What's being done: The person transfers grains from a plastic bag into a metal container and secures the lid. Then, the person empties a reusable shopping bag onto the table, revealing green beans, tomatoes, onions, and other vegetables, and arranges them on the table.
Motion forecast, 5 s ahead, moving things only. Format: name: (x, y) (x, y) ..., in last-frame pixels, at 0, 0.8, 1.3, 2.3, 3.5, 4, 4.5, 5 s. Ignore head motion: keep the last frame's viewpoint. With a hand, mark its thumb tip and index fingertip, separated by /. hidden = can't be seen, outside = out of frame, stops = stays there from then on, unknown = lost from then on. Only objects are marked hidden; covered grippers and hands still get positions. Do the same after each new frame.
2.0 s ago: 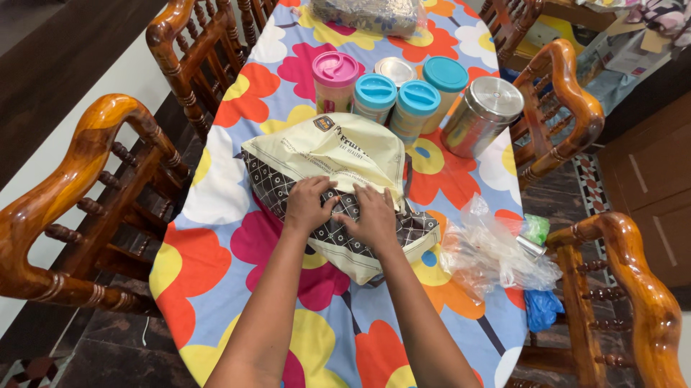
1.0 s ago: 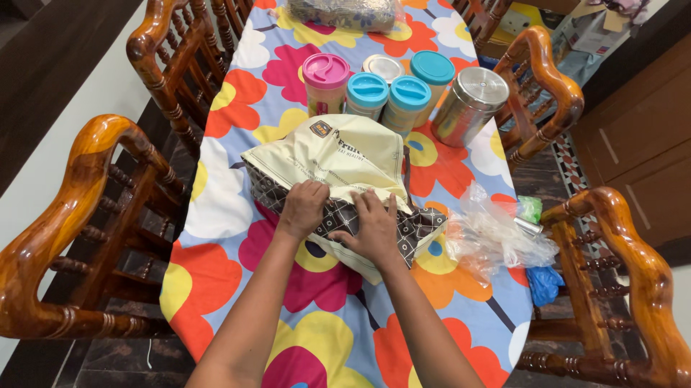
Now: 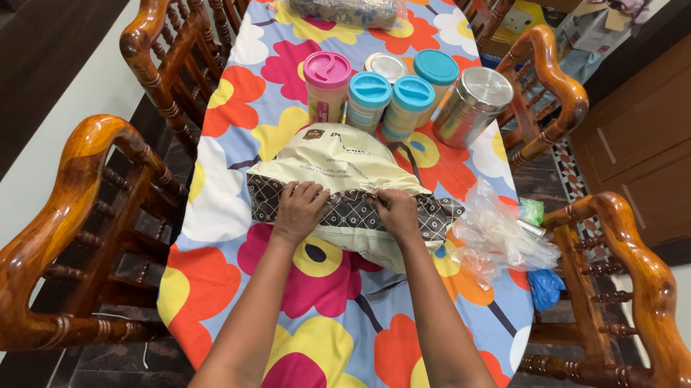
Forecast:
cream and brown shopping bag: (348, 189) (349, 189) (354, 182) (352, 196) (362, 188) (362, 181) stops
left hand: (331, 206)/(327, 191) (322, 204)/(323, 193) (326, 202)/(330, 199) (346, 218)/(334, 173) (362, 201)/(362, 198) (369, 173)/(369, 174) (351, 208)/(346, 160) (325, 189)/(328, 187)
right hand: (368, 200)/(374, 193) (389, 215)/(383, 206) (406, 204)/(403, 202) (385, 173)/(393, 181) (390, 201)/(397, 199) (367, 200)/(384, 176) (361, 184)/(372, 184) (367, 187)/(377, 192)

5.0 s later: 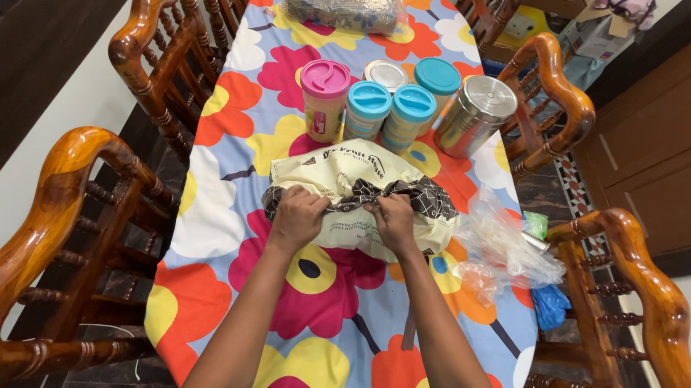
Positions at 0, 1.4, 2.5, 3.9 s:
left hand: (322, 207)/(325, 206) (366, 206)/(362, 174) (382, 193)/(369, 161) (349, 177)/(324, 153)
right hand: (365, 205)/(375, 209) (388, 188)/(396, 174) (365, 200)/(372, 185) (381, 167)/(383, 168)

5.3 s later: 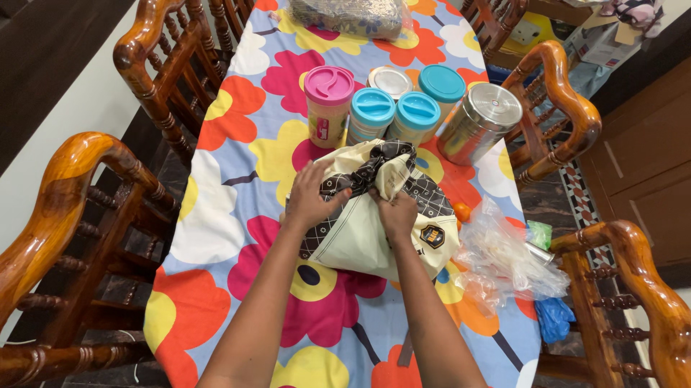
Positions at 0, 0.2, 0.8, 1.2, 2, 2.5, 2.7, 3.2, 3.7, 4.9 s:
cream and brown shopping bag: (369, 210) (372, 207) (372, 207) (372, 203) (370, 195) (365, 182) (365, 175) (372, 165) (381, 158) (389, 133)
left hand: (354, 194)/(335, 157) (361, 214)/(340, 162) (375, 217)/(353, 164) (379, 227)/(346, 161) (381, 211)/(360, 183) (376, 187)/(363, 168) (379, 180)/(370, 161) (395, 176)/(387, 163) (372, 163)/(347, 137) (404, 184)/(381, 147)
right hand: (371, 190)/(383, 195) (380, 184)/(388, 185) (386, 222)/(412, 183) (397, 206)/(403, 207) (391, 196)/(392, 188) (368, 223)/(390, 192) (364, 222)/(390, 181) (373, 206)/(394, 182) (394, 200)/(407, 179) (404, 179)/(416, 161)

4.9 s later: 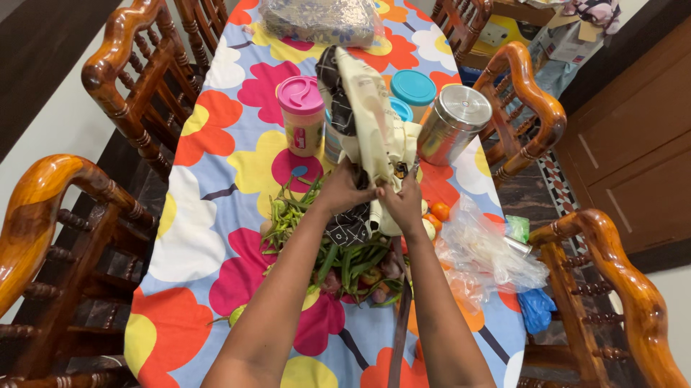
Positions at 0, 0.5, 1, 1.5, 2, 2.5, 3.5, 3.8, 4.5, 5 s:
cream and brown shopping bag: (365, 140) (341, 138) (342, 121) (327, 149) (328, 149) (319, 151) (373, 123) (396, 123) (349, 99) (234, 85)
left hand: (382, 191)/(359, 155) (338, 162)/(327, 149) (330, 167)/(320, 155) (313, 166)/(309, 162) (291, 165)/(294, 164) (277, 167)/(284, 163) (324, 138)/(322, 135) (361, 146)/(356, 134) (358, 175)/(326, 130) (226, 128)/(207, 122)
right hand: (384, 185)/(394, 166) (367, 192)/(387, 148) (380, 199)/(382, 178) (364, 207)/(355, 190) (402, 191)/(406, 177) (395, 192)/(406, 163) (402, 173)/(431, 152) (388, 184)/(403, 172) (361, 171)/(371, 146) (304, 176)/(358, 114)

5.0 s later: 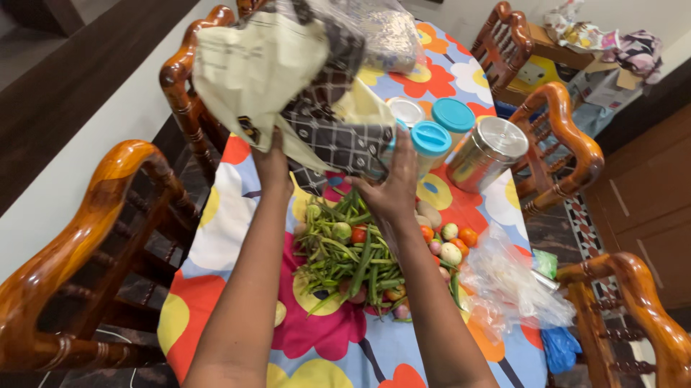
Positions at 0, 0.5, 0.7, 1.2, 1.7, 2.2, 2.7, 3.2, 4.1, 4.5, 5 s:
cream and brown shopping bag: (292, 92) (191, 71) (189, 67) (246, 104) (252, 111) (246, 114) (242, 123) stops
orange-red tomato: (439, 368) (439, 368) (439, 368) (439, 368) (439, 368) (439, 368) (439, 368) (439, 368) (439, 368) (439, 368) (438, 351)
left hand: (276, 129)/(259, 123) (203, 122)/(180, 112) (202, 110)/(175, 99) (262, 135)/(247, 137) (281, 152)/(267, 143) (270, 162)/(228, 152) (302, 178)/(266, 157) (361, 204)/(339, 176) (416, 275)/(411, 241) (425, 314)/(423, 280) (419, 320)/(417, 285)
right hand: (346, 179)/(403, 127) (329, 146)/(330, 143) (311, 132)/(324, 119) (306, 148)/(332, 137) (292, 175)/(297, 155) (297, 172)/(307, 149) (317, 178)/(329, 152) (366, 199)/(378, 173) (435, 269)/(450, 248) (436, 319)/(456, 297) (427, 367)/(436, 339)

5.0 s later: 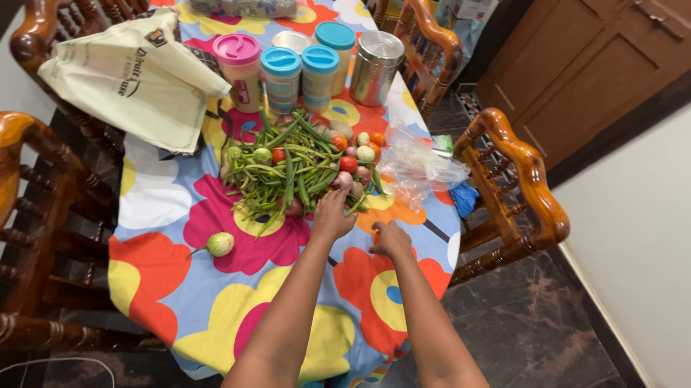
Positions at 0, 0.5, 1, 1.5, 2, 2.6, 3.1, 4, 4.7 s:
round pale green eggplant with long stem: (220, 244) (220, 244) (220, 244) (220, 248) (204, 221) (203, 218) (196, 213) stops
orange-red tomato: (378, 236) (374, 207) (387, 207) stops
large red onion: (293, 207) (293, 207) (293, 207) (293, 207) (293, 207) (294, 218) (295, 227) (382, 226) (382, 226)
left hand: (355, 214)/(345, 189) (298, 203)/(293, 187) (278, 204)/(275, 190) (209, 237)/(199, 227) (195, 223)/(185, 210) (215, 221)/(198, 199) (281, 204)/(273, 184) (308, 204)/(290, 166) (272, 188)/(284, 147)
right hand: (374, 251)/(375, 229) (365, 213)/(369, 196) (345, 185)/(349, 175) (230, 266)/(217, 237) (207, 229)/(195, 209) (241, 223)/(244, 213) (293, 242)/(290, 217) (332, 210)/(344, 183) (307, 200)/(321, 167)

